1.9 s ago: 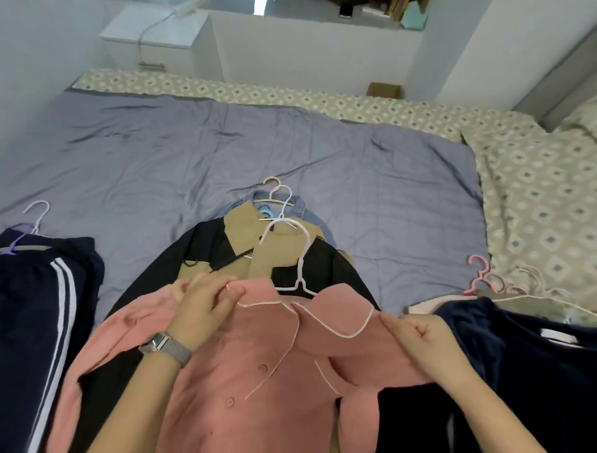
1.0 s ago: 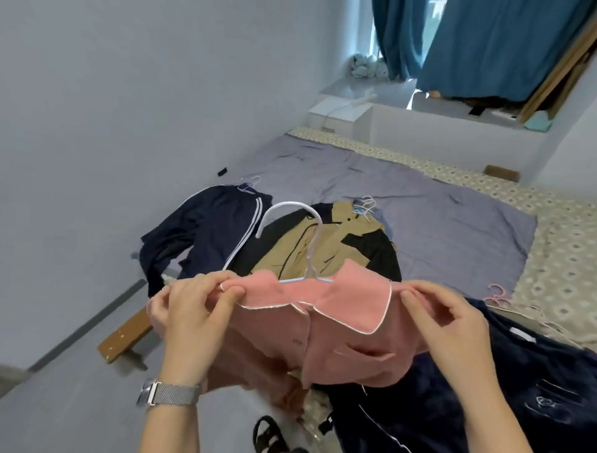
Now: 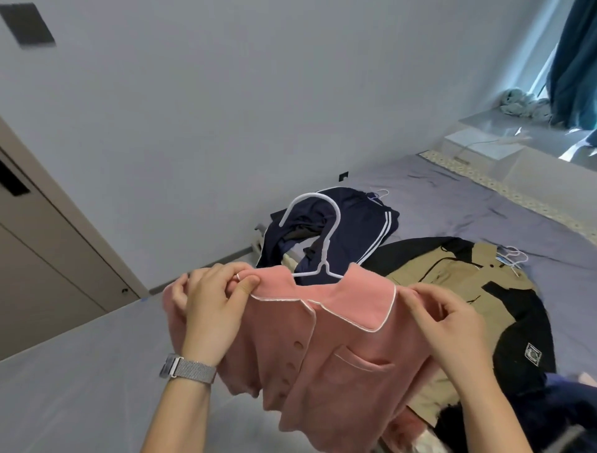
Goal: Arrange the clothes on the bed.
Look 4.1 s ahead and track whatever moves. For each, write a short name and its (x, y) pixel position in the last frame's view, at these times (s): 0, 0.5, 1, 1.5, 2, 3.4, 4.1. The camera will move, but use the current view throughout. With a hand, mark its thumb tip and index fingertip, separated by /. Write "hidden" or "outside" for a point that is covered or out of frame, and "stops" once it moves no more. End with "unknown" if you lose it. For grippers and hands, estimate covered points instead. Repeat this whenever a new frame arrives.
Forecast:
pink pajama shirt on hanger: (303, 364) (292, 262) (321, 220) (358, 206) (471, 363) outside outside
left hand: (254, 276)/(259, 279) (269, 168)/(272, 172) (301, 140)/(305, 139) (368, 122)/(372, 123) (530, 228)/(534, 238) outside (582, 345)/(578, 329)
right hand: (402, 297)/(400, 296) (353, 194)/(355, 198) (363, 166)/(360, 161) (411, 162)/(409, 163) outside outside outside

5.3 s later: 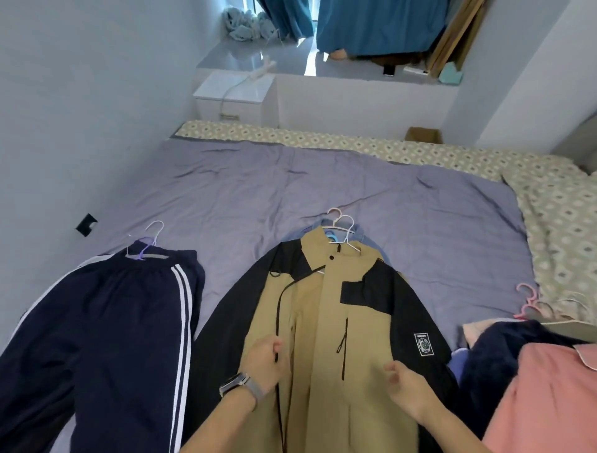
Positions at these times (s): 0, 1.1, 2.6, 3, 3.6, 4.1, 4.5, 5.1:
khaki and black jacket on hanger: (317, 350) (321, 359) outside outside hidden hidden hidden outside
left hand: (284, 350)/(285, 352) (289, 387)/(292, 383) outside/(282, 449) unknown
right hand: (391, 388)/(384, 370) (368, 338)/(377, 321) outside unknown

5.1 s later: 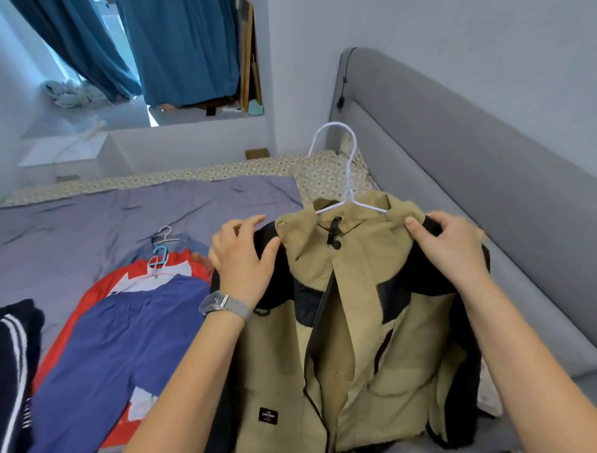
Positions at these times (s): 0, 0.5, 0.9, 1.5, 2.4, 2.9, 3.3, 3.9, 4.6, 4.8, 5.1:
khaki and black jacket on hanger: (345, 332) (345, 317) (320, 311) stops
blue pants on pink hanger: (121, 350) (121, 350) (121, 350) (121, 350) (161, 351) (139, 348) (120, 358) (126, 355) (73, 322) (19, 338) outside
left hand: (276, 237)/(265, 219) (281, 288)/(279, 282) (259, 283)/(258, 279) (131, 315)/(134, 315) (118, 305)/(116, 300) (101, 294)/(103, 303) (75, 315)/(66, 330) (102, 301)/(102, 308) (27, 268)/(40, 272) outside outside
right hand: (405, 216)/(412, 232) (373, 220)/(382, 227) (299, 265)/(291, 267) (208, 287)/(203, 291) (193, 316)/(191, 310) (186, 305)/(182, 299) (165, 316)/(164, 307) (157, 301)/(161, 309) (134, 262)/(125, 260) (99, 257)/(93, 252) (33, 285)/(8, 282)

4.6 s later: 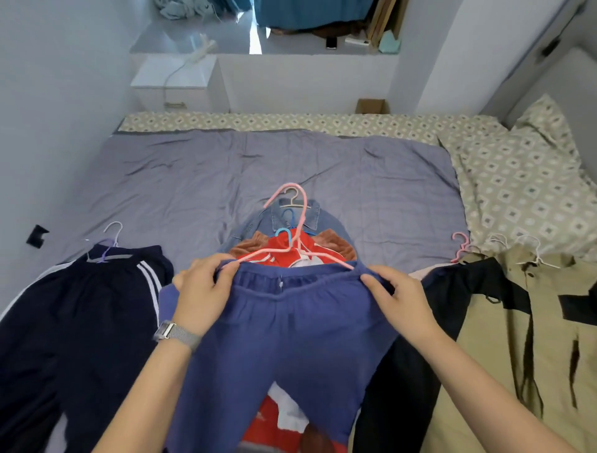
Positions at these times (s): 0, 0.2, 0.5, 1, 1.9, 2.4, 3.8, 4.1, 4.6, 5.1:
blue pants on pink hanger: (280, 346) (268, 391) outside hidden outside outside (89, 340) (83, 346) stops
left hand: (232, 261)/(239, 265) (185, 306)/(198, 314) outside unknown
right hand: (363, 278)/(355, 275) (369, 288)/(360, 278) (434, 433)/outside unknown

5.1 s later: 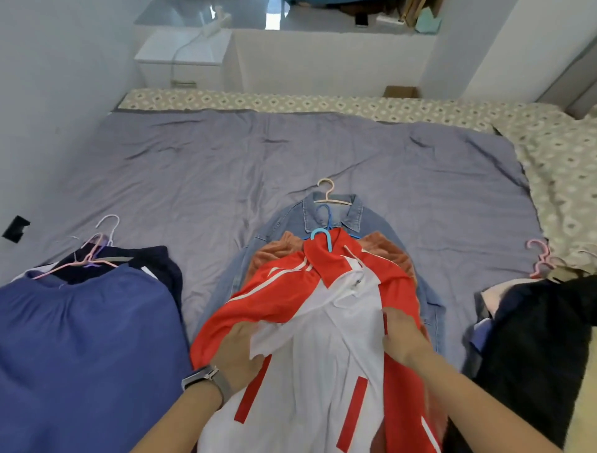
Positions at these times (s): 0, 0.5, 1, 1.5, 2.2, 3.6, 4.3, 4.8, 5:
red and white jacket on blue hanger: (317, 360) (312, 354) (324, 369) outside hidden hidden outside outside outside
left hand: (265, 352)/(257, 321) (266, 337)/(262, 313) (298, 326)/(291, 284) (192, 435)/(217, 443) unknown
right hand: (391, 338)/(383, 312) (359, 285)/(364, 281) (385, 330)/(416, 349) outside unknown

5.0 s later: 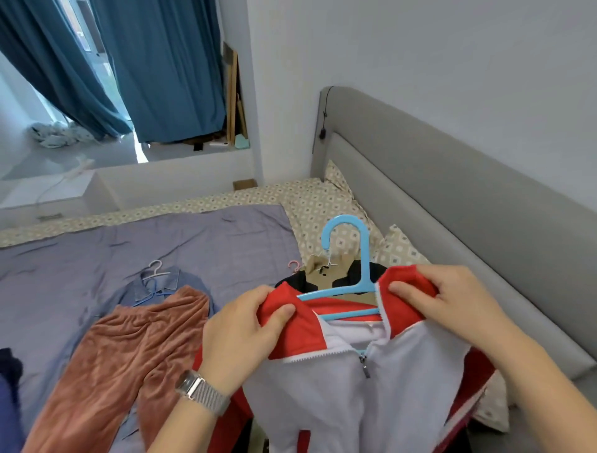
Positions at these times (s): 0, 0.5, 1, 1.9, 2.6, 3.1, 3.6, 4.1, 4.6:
red and white jacket on blue hanger: (354, 397) (356, 376) (345, 332) (336, 327) stops
rust fleece pants on blue hanger: (135, 364) (135, 364) (135, 364) (135, 364) (135, 364) (141, 356) (139, 362) (130, 364) (121, 369)
left hand: (292, 306)/(283, 297) (315, 279)/(307, 269) (276, 311)/(274, 303) (215, 330)/(215, 324) (101, 379)/(106, 371) (119, 372)/(118, 361) (120, 345)/(120, 335) (122, 339)/(112, 326) (107, 341)/(98, 346)
right hand: (391, 285)/(406, 297) (379, 281)/(398, 293) (361, 239)/(378, 246) (274, 301)/(268, 306) (194, 362)/(200, 352) (190, 354)/(205, 328) (193, 355)/(201, 342) (153, 336)/(161, 331) (158, 336)/(165, 331)

